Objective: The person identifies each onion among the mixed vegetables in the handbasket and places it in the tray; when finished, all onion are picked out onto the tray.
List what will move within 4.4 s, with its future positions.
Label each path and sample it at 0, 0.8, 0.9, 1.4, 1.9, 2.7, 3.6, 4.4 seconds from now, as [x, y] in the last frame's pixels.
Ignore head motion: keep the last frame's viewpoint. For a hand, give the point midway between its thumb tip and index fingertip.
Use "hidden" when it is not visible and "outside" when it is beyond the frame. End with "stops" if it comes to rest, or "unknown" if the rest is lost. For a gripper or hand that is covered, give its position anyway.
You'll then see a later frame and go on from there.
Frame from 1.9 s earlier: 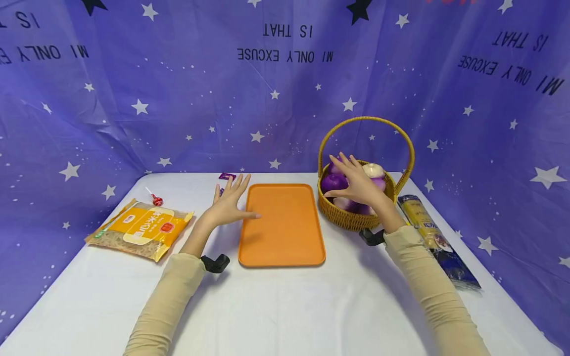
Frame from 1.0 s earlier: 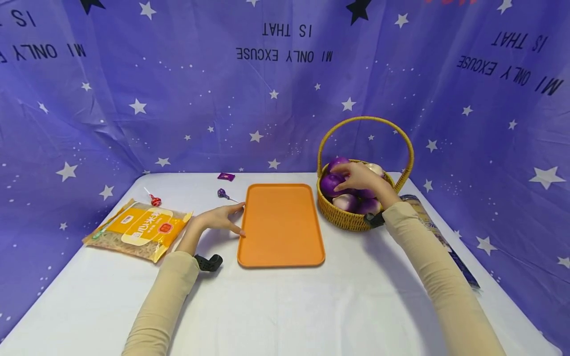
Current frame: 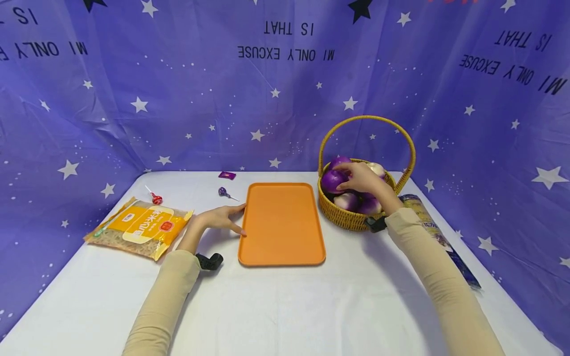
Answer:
dark purple onion: [335, 181] [305, 181] [298, 184] [274, 191] [268, 190] stops
right hand: [335, 179] [306, 181] [299, 183] [273, 190] [265, 187] [266, 186] [298, 180] [334, 166]

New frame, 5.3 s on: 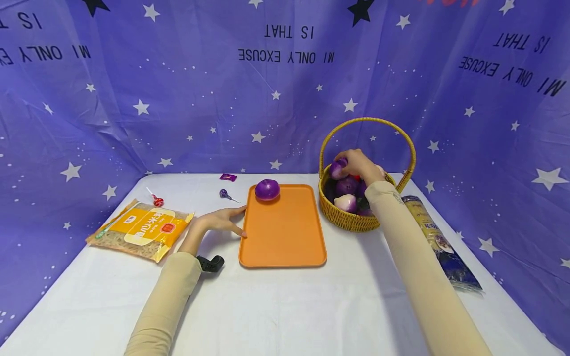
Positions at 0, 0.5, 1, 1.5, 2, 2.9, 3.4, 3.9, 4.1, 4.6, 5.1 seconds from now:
purple onion: [340, 169] [339, 165] [325, 173] [298, 183] [293, 189] stops
right hand: [336, 167] [336, 164] [324, 171] [298, 182] [290, 188] [291, 187] [290, 185] [305, 184] [319, 182] [353, 182] [369, 186]

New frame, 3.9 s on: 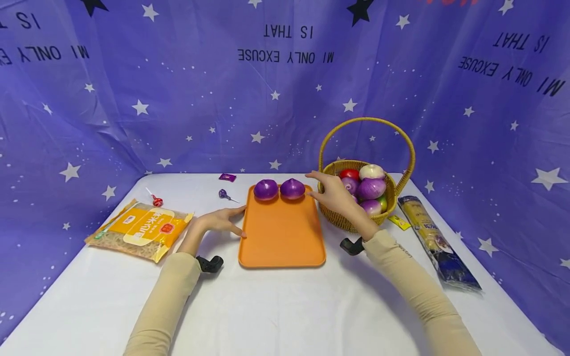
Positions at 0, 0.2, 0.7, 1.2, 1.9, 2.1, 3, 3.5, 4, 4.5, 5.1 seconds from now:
large purple onion: [371, 188] [371, 188] [371, 188] [370, 188] [370, 184] [365, 182] [302, 204] [281, 212] [275, 209] stops
right hand: [305, 184] [318, 182] [352, 182] [368, 186] [366, 182] [361, 179] [301, 203] [277, 212] stops

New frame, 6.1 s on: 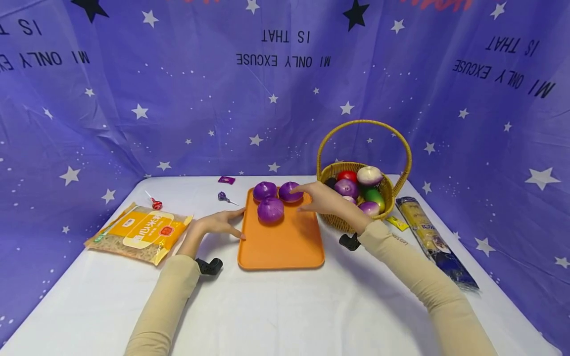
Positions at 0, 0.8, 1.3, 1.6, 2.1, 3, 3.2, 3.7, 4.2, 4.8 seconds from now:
white-tipped purple onion: [348, 200] [348, 200] [344, 203] [343, 198] [329, 186] [299, 205] [299, 207] [298, 208] [296, 207] [295, 204]
right hand: [292, 203] [342, 204] [343, 207] [341, 199] [328, 186] [296, 205] [295, 209] [293, 206] [291, 206] [290, 197]

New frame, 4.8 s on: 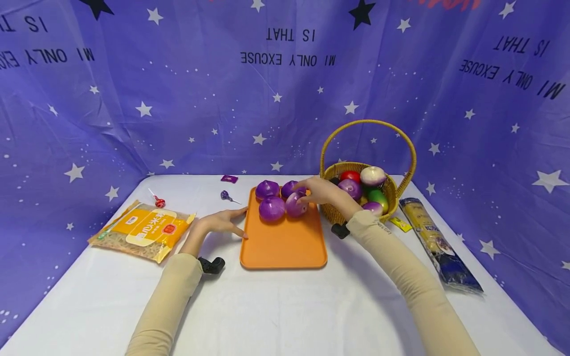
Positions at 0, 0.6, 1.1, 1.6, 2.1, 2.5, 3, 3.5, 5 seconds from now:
mostly white onion: [373, 175] [373, 175] [373, 175] [370, 175] [369, 176] [369, 176] [371, 176] [364, 171] [285, 215]
right hand: [294, 197] [323, 186] [358, 179] [365, 175] [363, 177] [367, 176] [369, 176] [361, 170] [285, 217]

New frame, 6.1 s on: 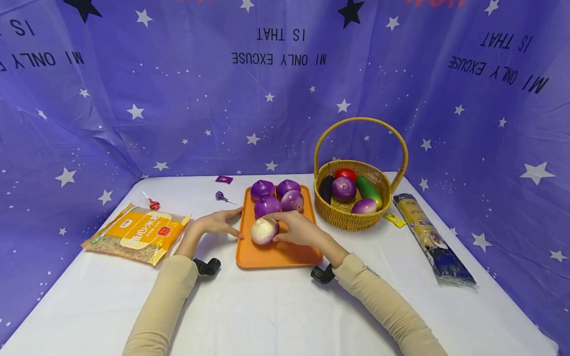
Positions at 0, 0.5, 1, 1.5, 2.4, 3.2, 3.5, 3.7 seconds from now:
right hand: [266, 230] [275, 221] [302, 199] [329, 184] [337, 180] stops

